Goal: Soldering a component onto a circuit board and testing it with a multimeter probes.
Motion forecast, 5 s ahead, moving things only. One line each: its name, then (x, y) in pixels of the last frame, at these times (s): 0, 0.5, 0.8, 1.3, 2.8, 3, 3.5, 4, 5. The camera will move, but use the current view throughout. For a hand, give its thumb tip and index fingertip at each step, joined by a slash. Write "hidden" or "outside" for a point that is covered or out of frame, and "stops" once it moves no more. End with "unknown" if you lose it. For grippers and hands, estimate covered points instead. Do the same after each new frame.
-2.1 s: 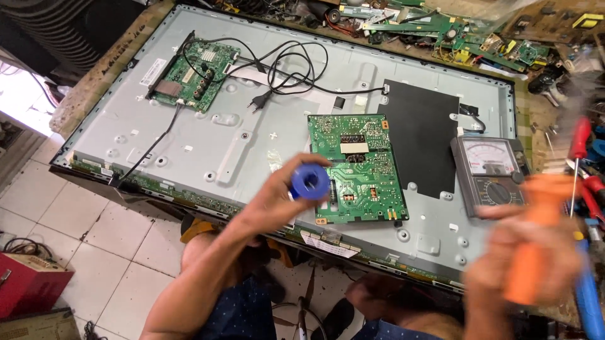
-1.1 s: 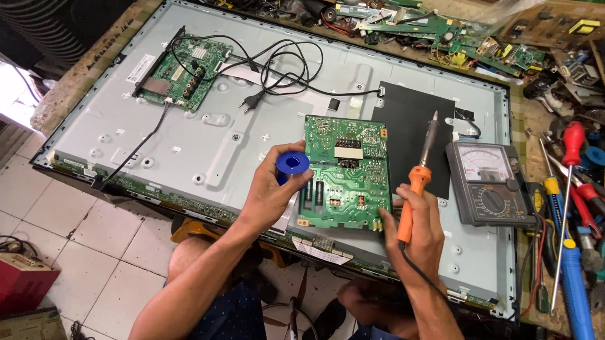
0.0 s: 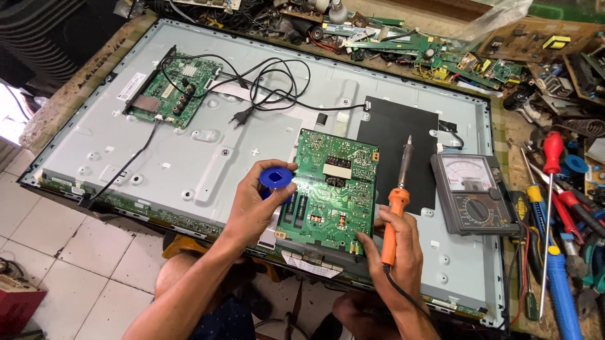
blue solder wire spool: (276, 180) (276, 191) (299, 224) (317, 243) (274, 187) (274, 187) (273, 182) (268, 180) (254, 181)
orange-handled soldering iron: (399, 198) (442, 215) (428, 218) (388, 222) (422, 202) (431, 204) (424, 199) (392, 186) (394, 191)
left hand: (293, 185)/(287, 166) (298, 200)/(286, 170) (319, 237)/(317, 207) (337, 259)/(335, 229) (291, 193)/(285, 175) (292, 193)/(286, 175) (291, 186)/(283, 169) (286, 179)/(275, 165) (272, 177)/(259, 165)
right hand: (359, 236)/(379, 214) (405, 237)/(420, 237) (397, 246)/(408, 240) (361, 253)/(372, 249) (406, 231)/(414, 223) (421, 234)/(430, 218) (407, 224)/(418, 209) (363, 216)/(380, 193) (356, 224)/(378, 205)

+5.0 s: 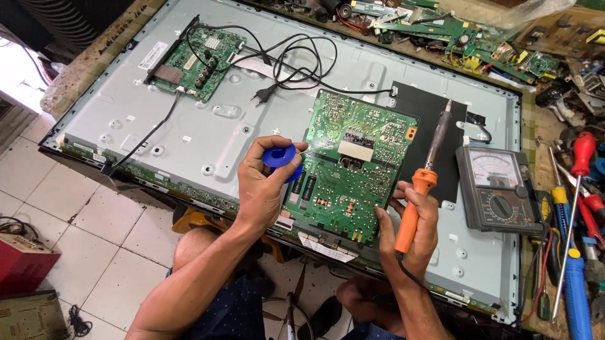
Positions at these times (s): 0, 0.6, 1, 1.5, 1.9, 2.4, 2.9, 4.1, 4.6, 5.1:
blue solder wire spool: (281, 159) (278, 158) (279, 157) (280, 158) (281, 158) (287, 161) (315, 190) (322, 194) stops
orange-handled soldering iron: (424, 179) (422, 177) (420, 177) (418, 174) (415, 172) (411, 171) (430, 183) (418, 222) (413, 219) (410, 218)
large green circuit board: (351, 167) (348, 164) (348, 163) (346, 164) (343, 165) (342, 168) (337, 171) stops
left hand: (299, 157)/(287, 143) (297, 156)/(285, 143) (297, 156)/(286, 143) (299, 156)/(287, 143) (302, 157)/(289, 142) (307, 162)/(297, 146) (326, 194)/(325, 177) stops
right hand: (380, 210)/(407, 193) (378, 209)/(405, 191) (377, 208)/(403, 190) (376, 205)/(399, 187) (376, 201)/(401, 182) (373, 199)/(397, 180) (400, 205)/(419, 194) (432, 229)/(437, 224) (426, 226)/(430, 221) (424, 224)/(428, 220)

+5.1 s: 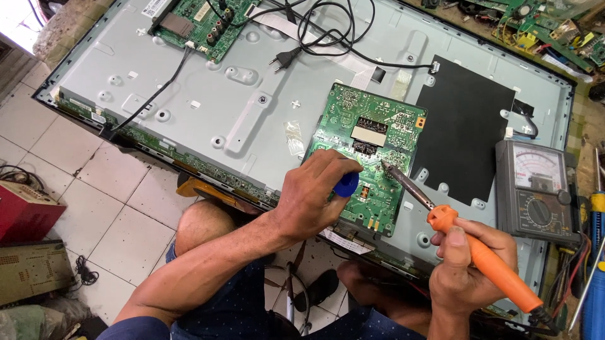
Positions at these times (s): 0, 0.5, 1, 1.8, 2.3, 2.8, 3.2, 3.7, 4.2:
blue solder wire spool: (345, 183) (339, 176) (325, 166) (325, 167) (322, 162) (318, 159) stops
orange-handled soldering iron: (442, 219) (440, 220) (454, 227) (439, 220) (439, 220) (442, 220) (441, 219) (449, 220) (447, 221)
left hand: (348, 185)/(356, 168) (345, 177)/(349, 160) (334, 163)/(337, 147) (332, 167)/(337, 149) (330, 162)/(336, 144) (330, 158)/(330, 139) (329, 157)/(329, 138) stops
right hand: (460, 229)/(462, 223) (454, 230)/(462, 225) (468, 242)/(475, 236) (454, 233)/(460, 227) (454, 232)/(462, 228) (456, 231)/(463, 226) (456, 230)/(462, 225) (466, 231)/(471, 229) (463, 231)/(468, 227)

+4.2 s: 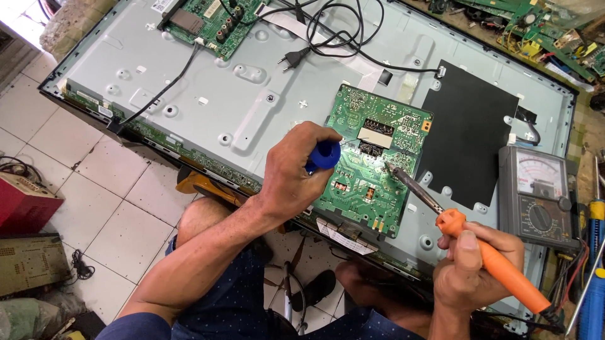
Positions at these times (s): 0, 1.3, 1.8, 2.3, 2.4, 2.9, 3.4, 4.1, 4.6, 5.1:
blue solder wire spool: (323, 155) (301, 130) (291, 80) (295, 82) (295, 82) (298, 87) stops
orange-handled soldering iron: (451, 223) (452, 223) outside outside outside hidden hidden outside stops
large green circuit board: (371, 159) (371, 159) (371, 159) (371, 159) (371, 159) (371, 159) (371, 158) (432, 125) (423, 127) (426, 126)
left hand: (334, 155)/(335, 135) (312, 129)/(311, 115) (299, 87)/(298, 51) (299, 92)/(301, 54) (300, 93)/(299, 56) (292, 93)/(284, 64) (328, 140)/(326, 123) (352, 120)/(363, 85) (348, 127)/(356, 94) (351, 129)/(361, 93)

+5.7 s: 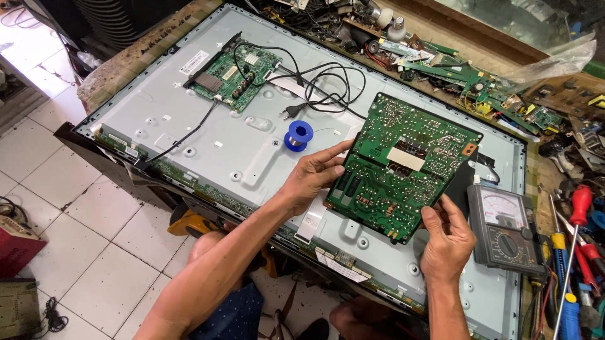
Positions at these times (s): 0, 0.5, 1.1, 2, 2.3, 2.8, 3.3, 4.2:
large green circuit board: (402, 167) (402, 168) (402, 172) (403, 171) (403, 171) (403, 174) (387, 196) (385, 198)
gray analog multimeter: (504, 229) (504, 229) (504, 229) (504, 229) (504, 229) (504, 229) (504, 229) (491, 218)
left hand: (343, 170)/(351, 141) (343, 170)/(351, 143) (345, 174)/(353, 144) (344, 174)/(352, 144) (345, 173)/(352, 145) (344, 175)/(352, 146) (346, 188)/(350, 163) (352, 189)/(355, 165)
right hand: (426, 209)/(443, 195) (426, 210)/(445, 195) (427, 214)/(444, 199) (427, 215)/(444, 200) (427, 215)/(445, 200) (426, 218)/(446, 202) (421, 223)/(427, 212) (495, 272)/(525, 249)

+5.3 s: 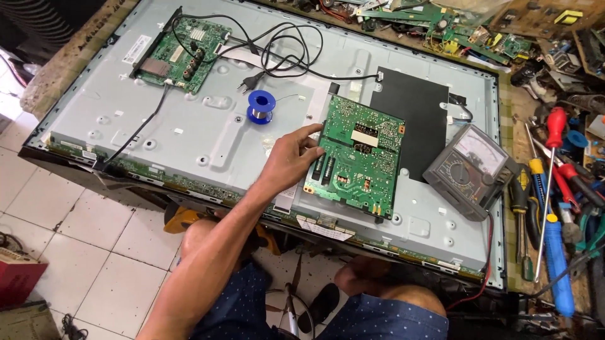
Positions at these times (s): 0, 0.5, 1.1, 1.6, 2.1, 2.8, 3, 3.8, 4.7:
red multimeter probe: hidden hidden (454, 280) (428, 175) (413, 164) (503, 276) (490, 258) (413, 153) (392, 173)
black multimeter probe: hidden hidden (386, 240) (288, 136) (309, 155) (276, 145) (251, 136) (314, 162) (306, 161)
left hand: (320, 150)/(322, 127) (313, 136)/(314, 116) (366, 225)/(381, 231) (305, 124)/(310, 104) (319, 159)/(316, 145) (304, 128)/(310, 119) (279, 107)/(291, 103) (314, 165)/(317, 147) (312, 165)/(312, 148)

